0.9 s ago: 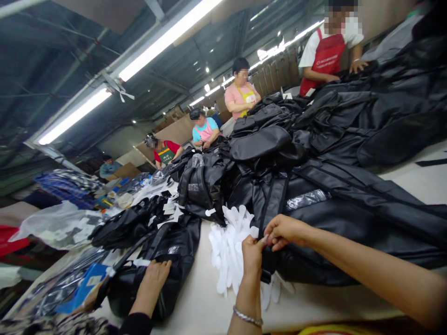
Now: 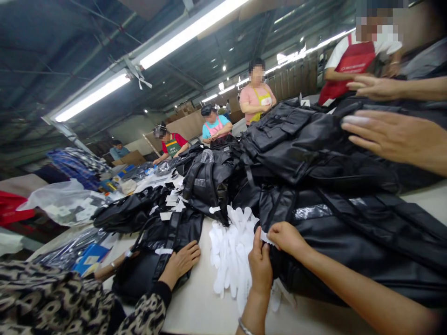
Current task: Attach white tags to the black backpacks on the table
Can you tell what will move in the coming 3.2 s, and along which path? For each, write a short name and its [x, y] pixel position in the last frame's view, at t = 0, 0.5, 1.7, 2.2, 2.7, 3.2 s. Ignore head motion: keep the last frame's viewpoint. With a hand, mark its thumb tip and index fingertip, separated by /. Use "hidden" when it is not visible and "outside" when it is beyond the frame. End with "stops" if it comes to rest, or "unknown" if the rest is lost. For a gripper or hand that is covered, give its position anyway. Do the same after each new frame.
white tag: [266, 238] [262, 239] hidden hidden hidden [256, 233]
left hand: [269, 245]/[262, 233] [207, 240]/[212, 238] [229, 246]/[233, 244] unknown
right hand: [271, 235]/[272, 243] [268, 235]/[269, 242] [261, 231]/[254, 231] [263, 237]/[254, 237] [253, 229]/[248, 230] [251, 225]/[247, 227]

